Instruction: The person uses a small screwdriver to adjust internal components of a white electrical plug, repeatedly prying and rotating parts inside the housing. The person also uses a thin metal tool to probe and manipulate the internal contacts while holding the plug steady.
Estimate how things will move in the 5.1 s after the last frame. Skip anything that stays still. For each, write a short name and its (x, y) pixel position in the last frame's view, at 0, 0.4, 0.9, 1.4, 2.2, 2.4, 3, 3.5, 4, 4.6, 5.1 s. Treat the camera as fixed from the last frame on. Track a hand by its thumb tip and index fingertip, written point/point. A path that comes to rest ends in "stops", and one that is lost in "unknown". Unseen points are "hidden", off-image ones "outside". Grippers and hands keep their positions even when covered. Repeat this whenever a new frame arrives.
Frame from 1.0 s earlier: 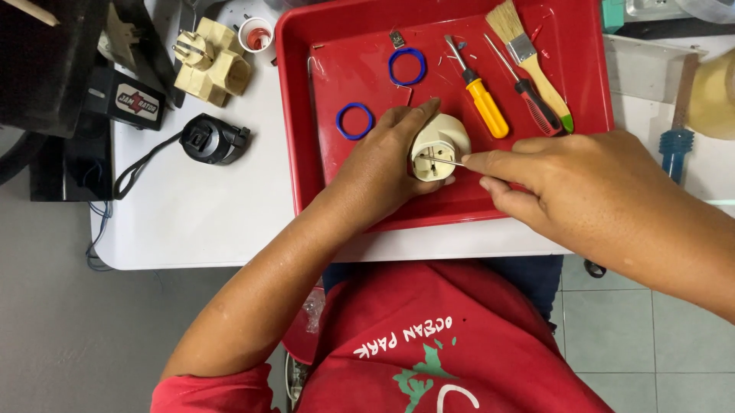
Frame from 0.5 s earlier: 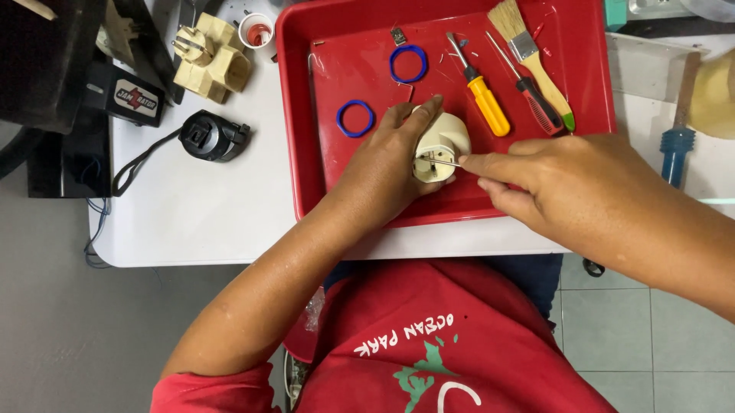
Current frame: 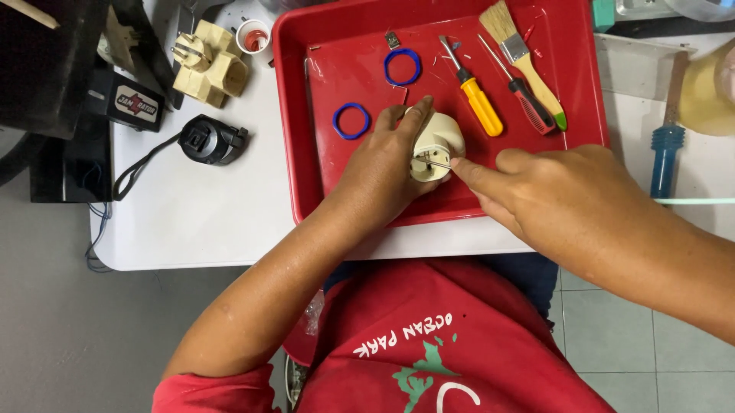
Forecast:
white multi-socket plug adapter: (436, 147) (437, 147) (437, 148) (432, 140) (423, 127) (425, 126) (434, 115) (441, 125) (442, 127) (442, 132) (442, 135)
small black-handled screwdriver: (446, 165) (445, 167) (446, 168) (477, 174) (460, 115) (460, 117) (461, 105) (459, 116) (461, 118) (481, 111) (478, 97)
left hand: (447, 177)/(427, 98) (448, 179)/(428, 99) (448, 181)/(425, 98) (445, 184)/(410, 113) (444, 172)/(414, 85) (433, 156)/(437, 89) (436, 144)/(429, 77) (447, 142)/(456, 106) (447, 142)/(456, 108) (459, 187)/(465, 113) (449, 144)/(463, 124)
right hand: (486, 200)/(461, 164) (484, 199)/(462, 162) (477, 201)/(460, 167) (500, 191)/(500, 190) (433, 153)/(428, 87) (435, 155)/(432, 85) (432, 146)/(436, 92) (452, 137)/(453, 134) (450, 143)/(459, 137) (464, 162)/(454, 134) (455, 144)/(457, 139)

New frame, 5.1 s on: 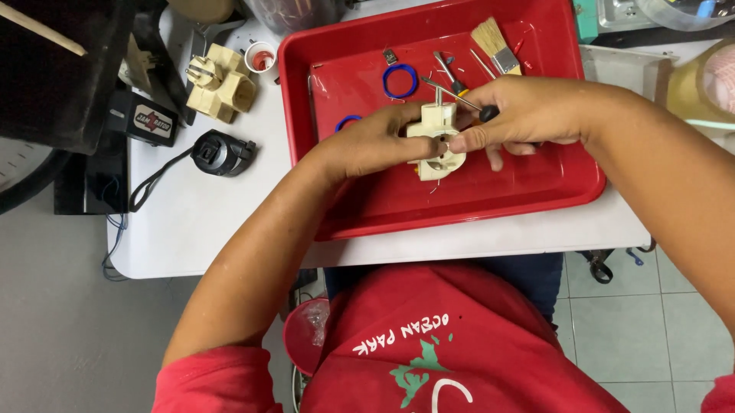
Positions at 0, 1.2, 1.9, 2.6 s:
white multi-socket plug adapter: (438, 141) (447, 173) (441, 150) (431, 149)
small black-handled screwdriver: (471, 104) (459, 162) (465, 147) (498, 167)
left hand: (444, 149)/(457, 131) (449, 207)/(445, 154) (445, 192)/(441, 94) (445, 187)/(414, 99)
right hand: (450, 149)/(452, 144) (465, 199)/(462, 171) (458, 186)/(439, 115) (510, 183)/(476, 179)

